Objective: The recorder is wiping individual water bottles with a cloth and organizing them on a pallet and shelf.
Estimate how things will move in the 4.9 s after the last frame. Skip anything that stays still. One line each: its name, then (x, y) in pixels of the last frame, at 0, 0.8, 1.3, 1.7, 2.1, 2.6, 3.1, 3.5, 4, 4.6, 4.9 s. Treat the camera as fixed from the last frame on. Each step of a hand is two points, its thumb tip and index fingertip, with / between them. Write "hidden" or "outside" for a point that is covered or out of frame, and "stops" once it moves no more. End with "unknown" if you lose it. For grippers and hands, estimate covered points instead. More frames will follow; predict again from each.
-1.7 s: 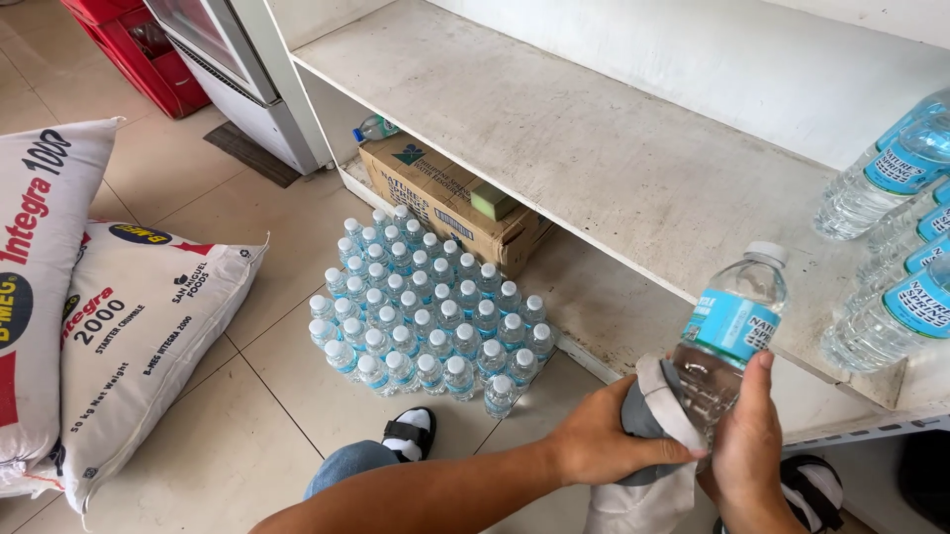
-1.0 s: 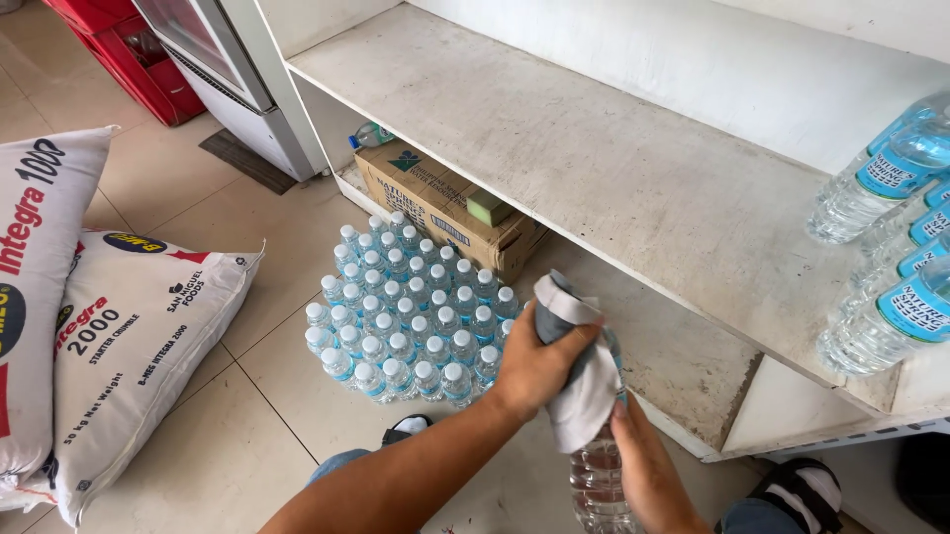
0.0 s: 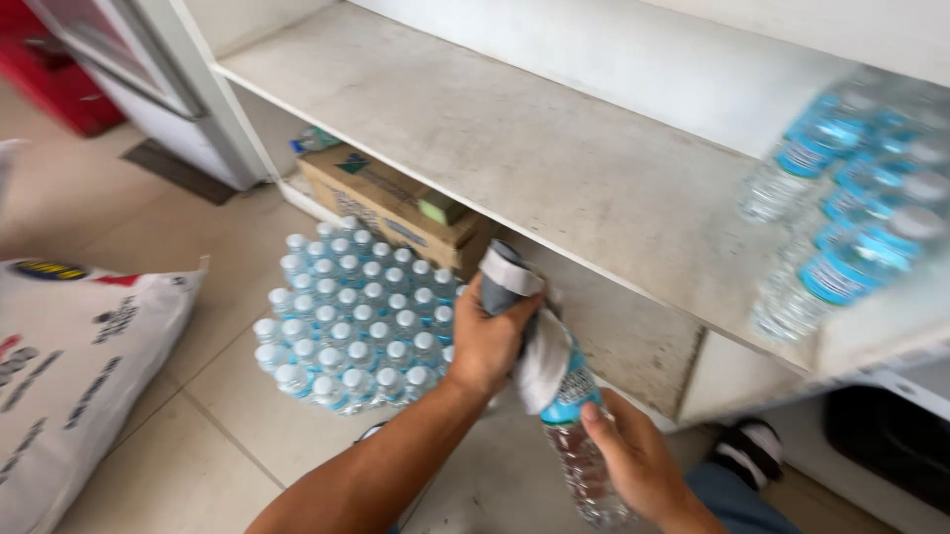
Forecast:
clear water bottle with blue label: (572, 408) (726, 352) (591, 404) (581, 403) (699, 344) (600, 388) (552, 427) (603, 388) (624, 357) (561, 427) (565, 430)
grey and white cloth: (525, 319) (640, 438) (554, 339) (536, 335) (602, 453) (575, 427) (521, 352) (577, 402) (604, 432) (522, 347) (521, 352)
left hand: (538, 302)/(533, 282) (686, 434)/(662, 406) (582, 313)/(570, 306) (556, 327)/(540, 288) (623, 466)/(617, 394) (609, 423)/(581, 362) (534, 343)/(525, 306) (589, 405)/(570, 335) (623, 425)/(597, 377) (537, 332)/(533, 305) (530, 340)/(533, 317)
right hand: (591, 407)/(565, 415) (764, 368)/(714, 335) (593, 414)/(579, 370) (582, 414)/(562, 376) (700, 379)/(679, 337) (631, 406)/(610, 357) (564, 441)/(546, 410) (620, 391)/(587, 374) (658, 372)/(630, 341) (564, 440)/(554, 391) (558, 455)/(569, 389)

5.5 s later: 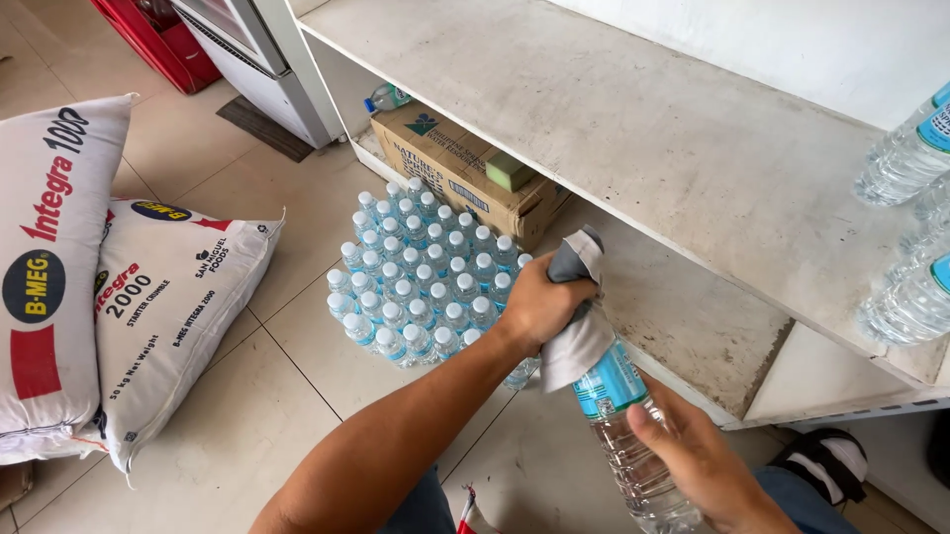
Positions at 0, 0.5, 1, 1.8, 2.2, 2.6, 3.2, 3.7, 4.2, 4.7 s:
clear water bottle with blue label: (617, 408) (634, 383) (745, 331) (653, 363) (618, 391) (678, 349) (778, 348) (650, 379) (626, 397) (752, 362)
grey and white cloth: (576, 307) (600, 339) (684, 418) (632, 364) (590, 311) (644, 358) (684, 450) (626, 356) (598, 324) (670, 430)
left hand: (590, 293)/(591, 278) (594, 297)/(596, 301) (707, 459)/(675, 370) (669, 355)/(637, 309) (608, 289)/(602, 271) (688, 352)/(662, 317) (746, 450)/(714, 405) (680, 355)/(643, 301) (638, 302)/(618, 286) (717, 453)/(700, 379)
right hand: (634, 412)/(608, 376) (648, 381)/(619, 383) (791, 338)/(740, 325) (674, 390)/(650, 345) (613, 409)/(605, 389) (683, 366)/(668, 363) (805, 357)/(731, 345) (672, 394)/(638, 349) (665, 391)/(613, 376) (815, 370)/(741, 342)

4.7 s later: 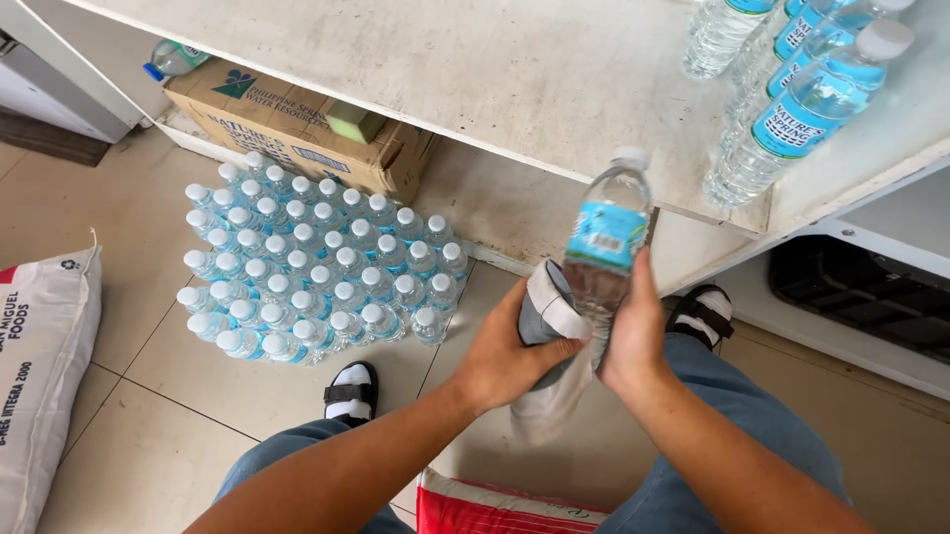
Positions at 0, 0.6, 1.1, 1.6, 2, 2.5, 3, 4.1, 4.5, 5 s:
clear water bottle with blue label: (606, 255) (541, 284) (495, 352) (522, 305) (634, 229) (632, 245) (628, 247) (541, 321) (623, 245) (608, 257)
grey and white cloth: (552, 341) (529, 315) (446, 287) (484, 286) (570, 341) (583, 345) (580, 347) (470, 244) (591, 341) (587, 352)
left hand: (593, 348)/(568, 285) (549, 303)/(514, 252) (461, 257)/(446, 233) (502, 273)/(482, 230) (597, 361)/(578, 300) (601, 412)/(587, 306) (586, 391)/(577, 290) (450, 189)/(464, 207) (639, 333)/(593, 289) (636, 330)/(585, 301)
right hand: (653, 247)/(594, 240) (580, 271)/(519, 263) (500, 353)/(476, 321) (536, 309)/(513, 280) (680, 231)/(634, 217) (686, 237)/(620, 224) (658, 246)/(617, 214) (536, 334)/(522, 308) (644, 250)/(602, 247) (671, 252)/(614, 237)

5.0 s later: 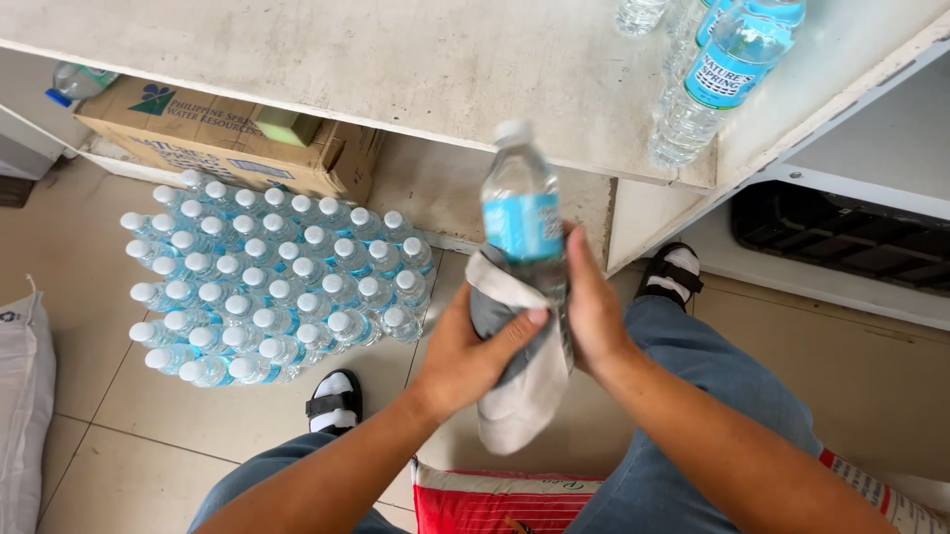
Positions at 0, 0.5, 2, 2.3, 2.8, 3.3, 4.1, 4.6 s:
clear water bottle with blue label: (524, 240) (470, 315) (487, 284) (539, 215) (558, 210) (498, 249) (458, 308) (578, 203)
grey and white cloth: (517, 341) (410, 271) (448, 266) (507, 321) (513, 331) (486, 329) (392, 260) (508, 347)
left hand: (556, 313)/(514, 287) (433, 224)/(423, 231) (483, 252)/(439, 209) (543, 328)/(495, 248) (532, 356)/(510, 268) (518, 298)/(498, 275) (411, 217)/(401, 218) (555, 358)/(534, 299)
right hand: (582, 228)/(529, 218) (460, 328)/(451, 284) (488, 273)/(478, 256) (555, 210)/(534, 207) (592, 200)/(558, 200) (524, 248)/(491, 232) (443, 330)/(431, 316) (622, 190)/(555, 210)

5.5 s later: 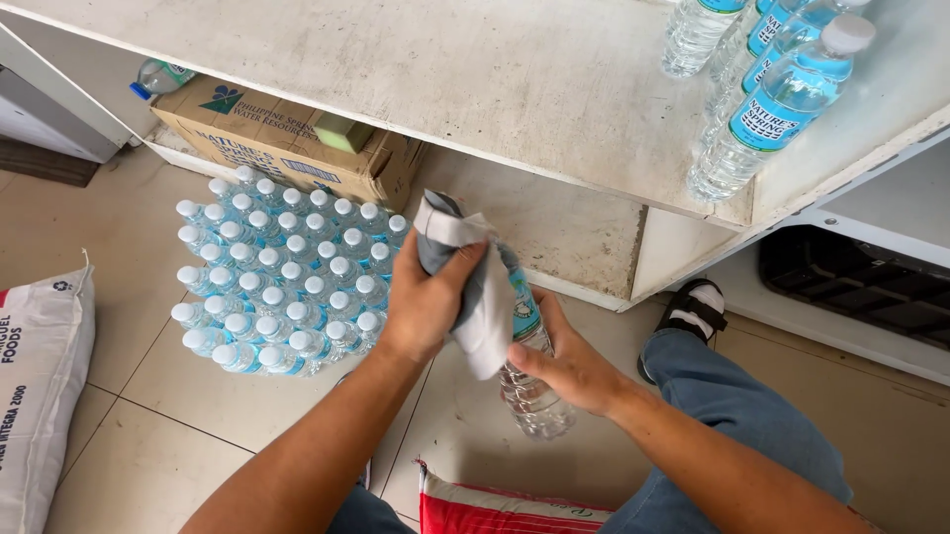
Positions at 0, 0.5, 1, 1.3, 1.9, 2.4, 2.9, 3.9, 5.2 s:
clear water bottle with blue label: (520, 326) (517, 302) (597, 244) (609, 244) (529, 318) (527, 322) (672, 227) (617, 251) (534, 335)
grey and white cloth: (466, 277) (460, 265) (570, 333) (577, 371) (475, 256) (469, 255) (579, 346) (564, 374) (484, 277)
left hand: (497, 241)/(476, 227) (490, 231)/(464, 211) (607, 361)/(559, 259) (596, 362)/(588, 317) (503, 236)/(481, 211) (499, 230)/(471, 213) (606, 367)/(587, 310) (605, 344)/(583, 321) (504, 251)/(489, 242)
right hand: (504, 357)/(506, 293) (511, 350)/(500, 300) (631, 247)/(593, 242) (636, 254)/(616, 230) (529, 332)/(508, 287) (523, 333)/(507, 300) (720, 230)/(642, 229) (668, 243)/(587, 249) (539, 323)/(517, 294)

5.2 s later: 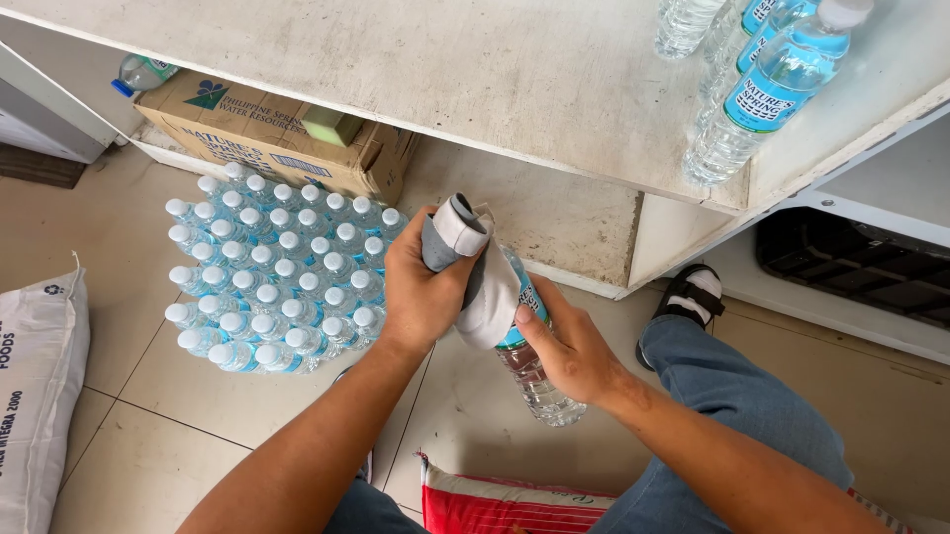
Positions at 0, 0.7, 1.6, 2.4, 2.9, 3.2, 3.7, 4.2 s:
clear water bottle with blue label: (522, 323) (621, 234) (507, 312) (530, 287) (619, 218) (547, 256) (524, 317) (519, 310)
grey and white cloth: (469, 267) (557, 348) (459, 263) (482, 268) (562, 363) (536, 335) (466, 270) (445, 253)
left hand: (489, 239)/(473, 231) (584, 362)/(572, 292) (494, 232)/(469, 214) (517, 256)/(497, 230) (603, 349)/(583, 323) (575, 311)/(551, 287) (491, 233)/(471, 215) (451, 217)/(447, 202)
right hand: (526, 311)/(505, 283) (647, 212)/(629, 225) (500, 330)/(493, 277) (529, 296)/(517, 282) (676, 205)/(591, 220) (577, 243)/(558, 229) (517, 313)/(508, 292) (519, 318)/(495, 302)

